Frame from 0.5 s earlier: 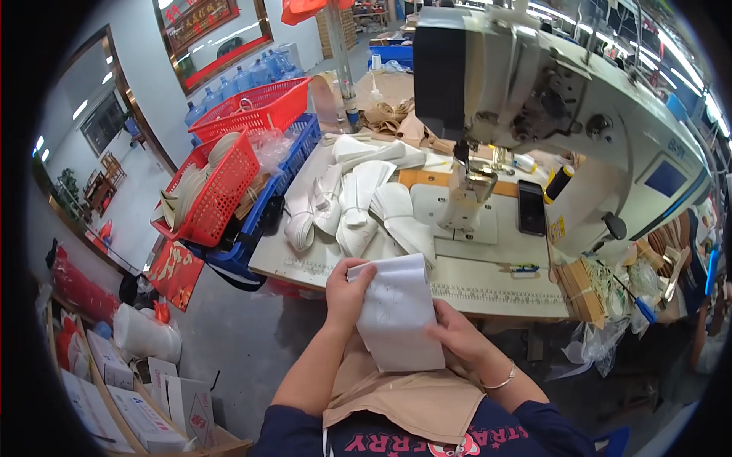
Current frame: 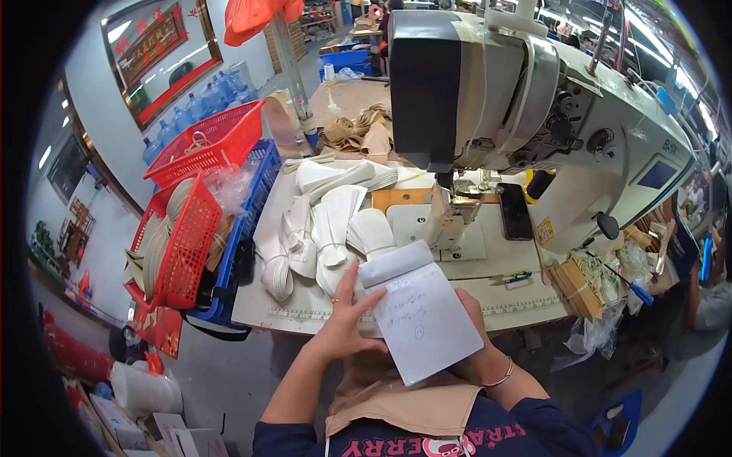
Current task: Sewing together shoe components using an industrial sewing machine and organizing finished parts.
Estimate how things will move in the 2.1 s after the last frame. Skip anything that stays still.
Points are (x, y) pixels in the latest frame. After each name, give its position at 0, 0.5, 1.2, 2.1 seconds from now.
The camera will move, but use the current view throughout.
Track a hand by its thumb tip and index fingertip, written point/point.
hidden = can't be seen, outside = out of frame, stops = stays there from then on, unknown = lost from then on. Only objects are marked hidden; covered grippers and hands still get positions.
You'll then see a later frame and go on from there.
white paper notepad: (420, 313) (407, 310) (398, 304) (455, 339)
left hand: (383, 346)/(386, 291) (398, 370)/(415, 340) (331, 253)/(326, 241) (442, 332)/(449, 303)
right hand: (438, 304)/(435, 302) (426, 315)/(434, 307) (425, 315)/(427, 306) (480, 340)/(483, 308)

